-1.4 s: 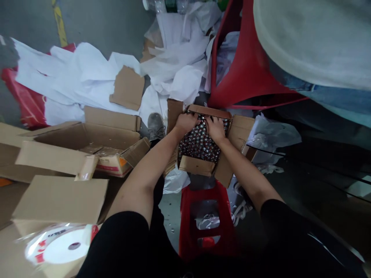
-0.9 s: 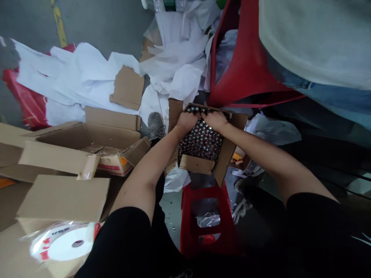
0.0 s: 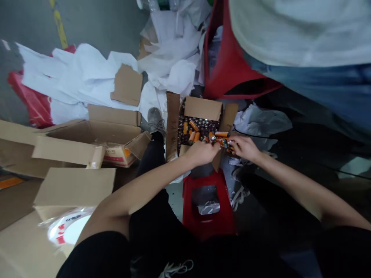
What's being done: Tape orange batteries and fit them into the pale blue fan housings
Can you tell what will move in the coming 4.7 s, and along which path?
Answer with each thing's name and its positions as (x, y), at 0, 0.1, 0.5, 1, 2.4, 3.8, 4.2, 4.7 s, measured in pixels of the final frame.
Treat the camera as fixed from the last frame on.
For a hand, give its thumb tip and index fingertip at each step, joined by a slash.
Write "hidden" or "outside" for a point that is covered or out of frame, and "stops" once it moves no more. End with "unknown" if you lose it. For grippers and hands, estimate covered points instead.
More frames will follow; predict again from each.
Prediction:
handful of orange batteries: (220, 141) (229, 146) (240, 149) (233, 144) hidden hidden hidden hidden
small bunch of orange batteries: hidden hidden hidden (192, 126) (167, 135) (142, 144) (143, 143) hidden
left hand: (214, 150)/(214, 147) (221, 160)/(222, 157) (250, 162)/(250, 161) (215, 140)/(214, 138) (170, 125)/(170, 125) (131, 132)/(132, 134) (135, 130)/(133, 135) unknown
right hand: (229, 142)/(225, 141) (237, 148)/(232, 147) (245, 147)/(241, 146) (236, 144)/(232, 144) (291, 189)/(283, 181) (331, 210)/(313, 201) (327, 207)/(312, 201) (328, 207)/(313, 201)

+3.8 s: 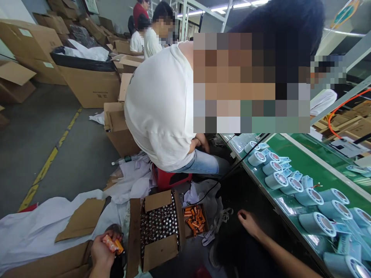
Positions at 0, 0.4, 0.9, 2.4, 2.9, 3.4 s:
right hand: (239, 214)/(236, 217) (238, 214)/(236, 217) (238, 213)/(236, 217) (208, 223)/(209, 222) (162, 199)/(162, 198) (163, 207)/(159, 201)

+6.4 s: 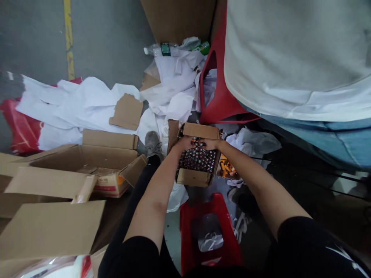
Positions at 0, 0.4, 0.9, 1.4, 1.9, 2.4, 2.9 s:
handful of orange batteries: hidden (192, 140) (187, 144) (191, 162) (227, 174) hidden hidden
handful of orange batteries: hidden hidden hidden (194, 134) (209, 149) (228, 163) hidden
left hand: (195, 145)/(198, 138) (191, 142)/(196, 140) (187, 145)/(191, 140) (191, 167)/(196, 161) (232, 181)/(233, 174) (223, 172)/(222, 172) (208, 152)/(206, 143)
right hand: (202, 148)/(200, 144) (199, 145)/(197, 141) (187, 140)/(187, 138) (193, 137)/(191, 132) (207, 148)/(207, 143) (225, 166)/(224, 160) (215, 140)/(212, 138)

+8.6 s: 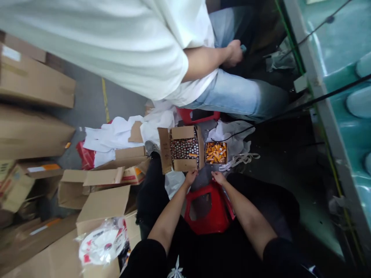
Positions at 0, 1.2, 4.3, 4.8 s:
small cardboard tray of orange batteries: (216, 153) (216, 153) hidden (218, 220)
left hand: (200, 167)/(199, 167) (182, 152)/(183, 151) unknown

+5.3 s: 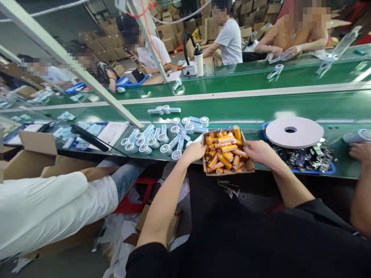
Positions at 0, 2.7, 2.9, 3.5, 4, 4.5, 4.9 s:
small cardboard tray of orange batteries: (227, 151) (238, 140) stops
white tape roll: (294, 131) (294, 131) (294, 131) (294, 131) (286, 131) (234, 187) (219, 205)
pale blue fan housing: (170, 110) (153, 125) (155, 120) stops
left hand: (205, 147)/(203, 155) (155, 229)/(161, 232) (146, 214)/(153, 212) (192, 152)/(192, 149) (284, 149)/(291, 130) (243, 207)/(246, 190) (225, 198)/(221, 192)
right hand: (243, 147)/(242, 150) (150, 129)/(143, 121) (150, 122)/(145, 116) (246, 182)/(242, 180) (322, 151)/(317, 147) (257, 195)/(257, 183) (235, 196)/(230, 195)

